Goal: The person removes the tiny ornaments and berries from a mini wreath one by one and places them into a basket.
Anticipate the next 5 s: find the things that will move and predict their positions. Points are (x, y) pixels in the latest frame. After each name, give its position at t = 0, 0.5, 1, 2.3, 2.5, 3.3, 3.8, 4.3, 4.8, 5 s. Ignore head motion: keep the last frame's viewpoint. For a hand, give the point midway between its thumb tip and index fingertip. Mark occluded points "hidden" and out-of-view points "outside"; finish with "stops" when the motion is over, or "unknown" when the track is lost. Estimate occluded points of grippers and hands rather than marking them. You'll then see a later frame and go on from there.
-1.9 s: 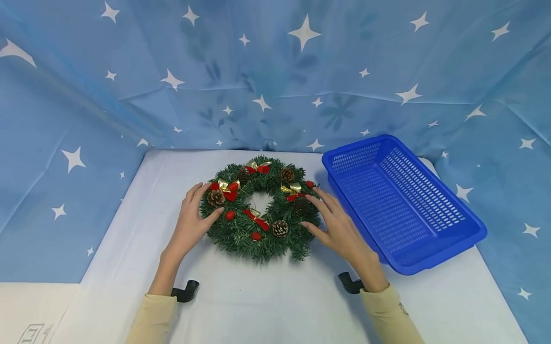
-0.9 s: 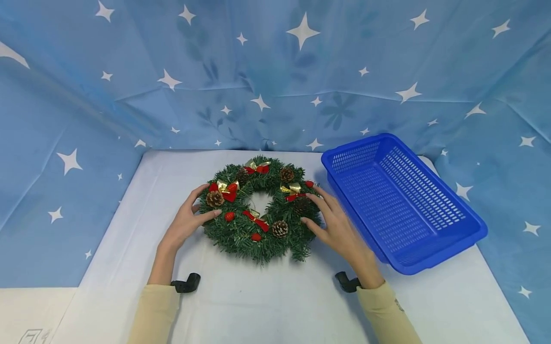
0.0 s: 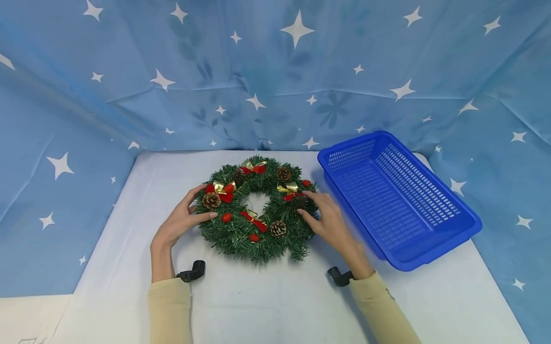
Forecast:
small dark brown pine cone: (300, 204) (298, 205) (309, 201) (327, 181) (331, 179) (344, 168) (346, 167) (343, 168) stops
right hand: (304, 202) (301, 204) (308, 199) (331, 179) (336, 176) (348, 164) (351, 162) (347, 166) (343, 168) (341, 170)

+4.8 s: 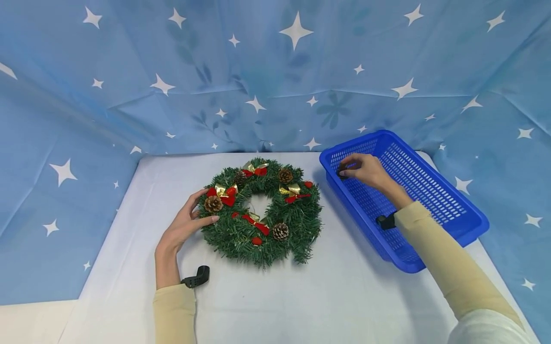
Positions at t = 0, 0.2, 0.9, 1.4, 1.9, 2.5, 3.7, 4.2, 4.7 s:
right hand: (345, 169) (344, 170) (342, 172) (342, 172) (342, 172) (343, 172) (352, 162) stops

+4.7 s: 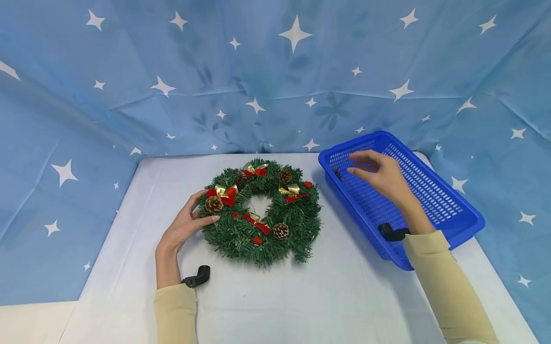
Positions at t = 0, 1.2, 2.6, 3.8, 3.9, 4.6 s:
right hand: (354, 164) (344, 179) (302, 213) (287, 227) (287, 228) (281, 234)

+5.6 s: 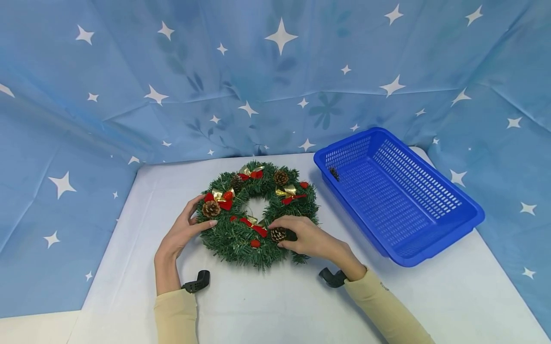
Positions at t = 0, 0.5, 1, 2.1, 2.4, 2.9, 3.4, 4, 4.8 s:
white-tipped pine cone: (278, 234) (278, 235) (277, 233) (281, 228) (283, 225) (287, 220) (290, 216) (293, 212) (309, 202)
right hand: (277, 238) (277, 237) (277, 235) (281, 230) (283, 227) (286, 221) (290, 216) (293, 213) (309, 203)

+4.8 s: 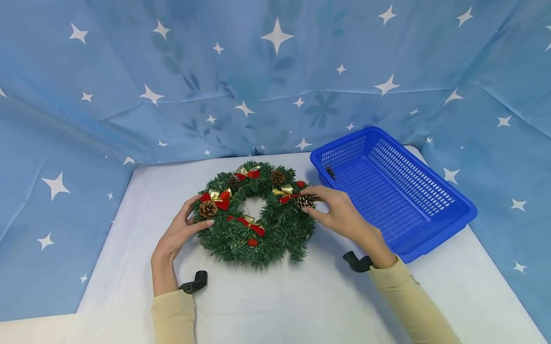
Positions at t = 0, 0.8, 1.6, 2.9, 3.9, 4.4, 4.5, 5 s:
white-tipped pine cone: (306, 201) (318, 194) (325, 177) (347, 163) (349, 167) (347, 168) stops
right hand: (306, 202) (318, 195) (326, 180) (349, 163) (349, 168) stops

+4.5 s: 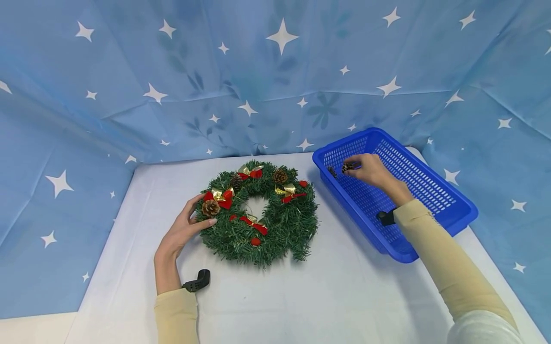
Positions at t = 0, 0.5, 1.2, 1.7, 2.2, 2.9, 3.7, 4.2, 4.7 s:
right hand: (349, 167) (348, 169) (345, 170) (345, 170) (345, 171) (351, 170) (353, 167) (349, 163) (339, 158)

